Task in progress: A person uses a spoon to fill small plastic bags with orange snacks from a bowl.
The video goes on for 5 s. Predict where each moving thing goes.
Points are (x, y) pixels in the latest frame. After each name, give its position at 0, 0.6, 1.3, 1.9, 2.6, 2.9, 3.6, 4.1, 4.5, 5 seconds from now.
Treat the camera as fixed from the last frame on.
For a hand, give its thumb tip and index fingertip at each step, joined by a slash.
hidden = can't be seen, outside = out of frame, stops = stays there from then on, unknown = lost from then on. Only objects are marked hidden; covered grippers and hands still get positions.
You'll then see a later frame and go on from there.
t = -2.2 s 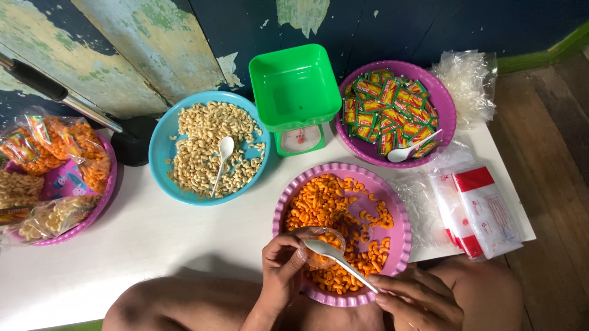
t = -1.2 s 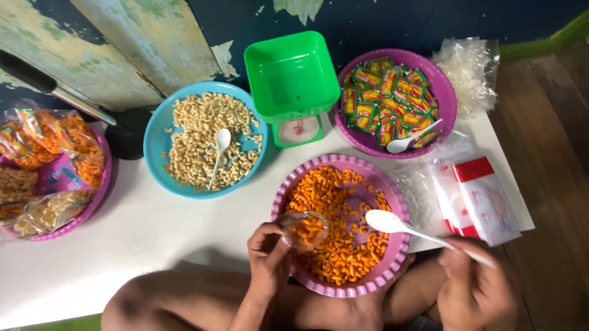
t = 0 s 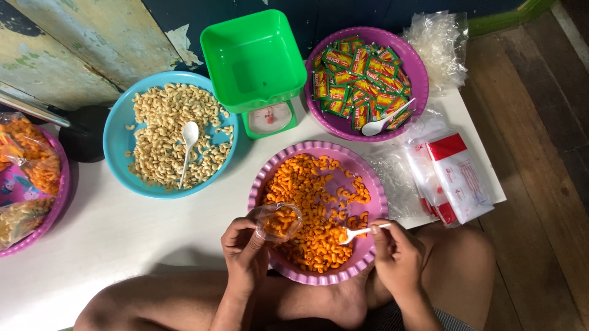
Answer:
white plastic spoon: (363, 231) (337, 199) (344, 160) (341, 171) (355, 180) (358, 184) (359, 189) (364, 192) (349, 204) (306, 235)
small clear plastic bag of orange snacks: (278, 222) (255, 213) (256, 207) (256, 209) (262, 210) (263, 211) (269, 210) (274, 212) (282, 218) (289, 220)
left hand: (263, 231)/(260, 226) (241, 224)/(237, 220) (242, 218)/(238, 214) (246, 212)/(241, 213) (252, 212)/(247, 213) (254, 213)/(249, 215) (255, 219)/(252, 216) (261, 220)/(258, 218) (270, 224)/(266, 220) (276, 227)/(271, 223)
right hand: (375, 229)/(371, 227) (348, 200)/(344, 203) (359, 165)/(353, 159) (360, 171)/(354, 167) (380, 176)/(376, 173) (384, 180)/(380, 176) (384, 188)/(382, 182) (391, 193)/(388, 188) (383, 204)/(378, 197) (341, 251)/(326, 250)

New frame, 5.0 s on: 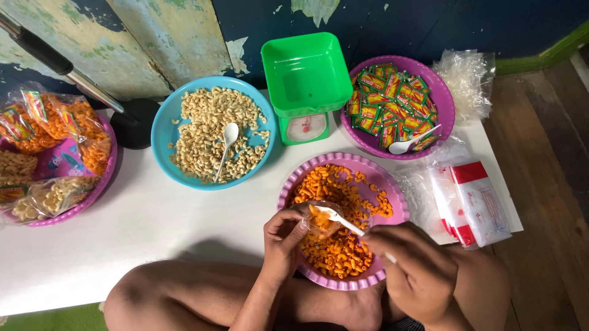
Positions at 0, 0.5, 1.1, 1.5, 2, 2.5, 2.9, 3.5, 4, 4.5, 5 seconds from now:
white plastic spoon: (350, 226) (350, 237) (357, 227) (356, 223) (349, 230) (340, 237) (337, 240) (339, 243) (357, 246) (357, 241) (345, 245)
small clear plastic bag of orange snacks: (321, 219) (319, 220) (318, 228) (316, 228) (318, 228) (320, 227) (318, 229) (319, 229) (319, 230) (318, 231) (330, 243)
left hand: (308, 224)/(304, 219) (303, 225)/(299, 221) (306, 228)/(303, 228) (307, 228)/(304, 226) (304, 228)/(302, 226) (304, 228)/(301, 226) (302, 229)/(300, 226) (304, 229)/(301, 227) (302, 230)/(300, 227) (303, 231)/(300, 230) (316, 239)/(315, 237)
right hand: (381, 243)/(368, 241) (383, 251)/(371, 250) (384, 235)/(382, 226) (385, 227)/(382, 221) (383, 237)/(371, 242) (376, 258)/(366, 255) (373, 259)/(360, 255) (375, 266)/(361, 259) (390, 266)/(379, 262) (389, 253)/(377, 252) (369, 240)/(356, 245)

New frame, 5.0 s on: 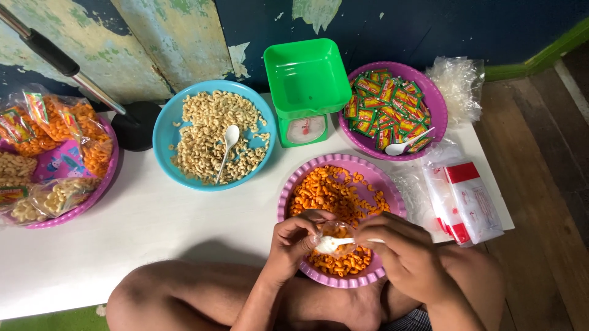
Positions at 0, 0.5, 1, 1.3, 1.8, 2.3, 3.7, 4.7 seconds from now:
white plastic spoon: (348, 241) (354, 241) (355, 250) (357, 255) (357, 259) (370, 262) (353, 257) (347, 230)
small clear plastic bag of orange snacks: (333, 241) (343, 255) (337, 268) (336, 258) (336, 257) (334, 255) (333, 251) (322, 241)
left hand: (319, 236)/(318, 235) (332, 243)/(330, 238) (346, 277)/(359, 238) (353, 275)/(352, 235) (354, 269)/(348, 242) (351, 276)/(343, 237) (349, 279)/(337, 228) (339, 244)/(323, 218)
right hand: (371, 236)/(359, 241) (370, 233)/(361, 240) (373, 237)/(366, 246) (376, 244)/(368, 253) (382, 252)/(366, 260) (400, 266)/(384, 270) (377, 273)/(365, 274) (371, 230)/(366, 224)

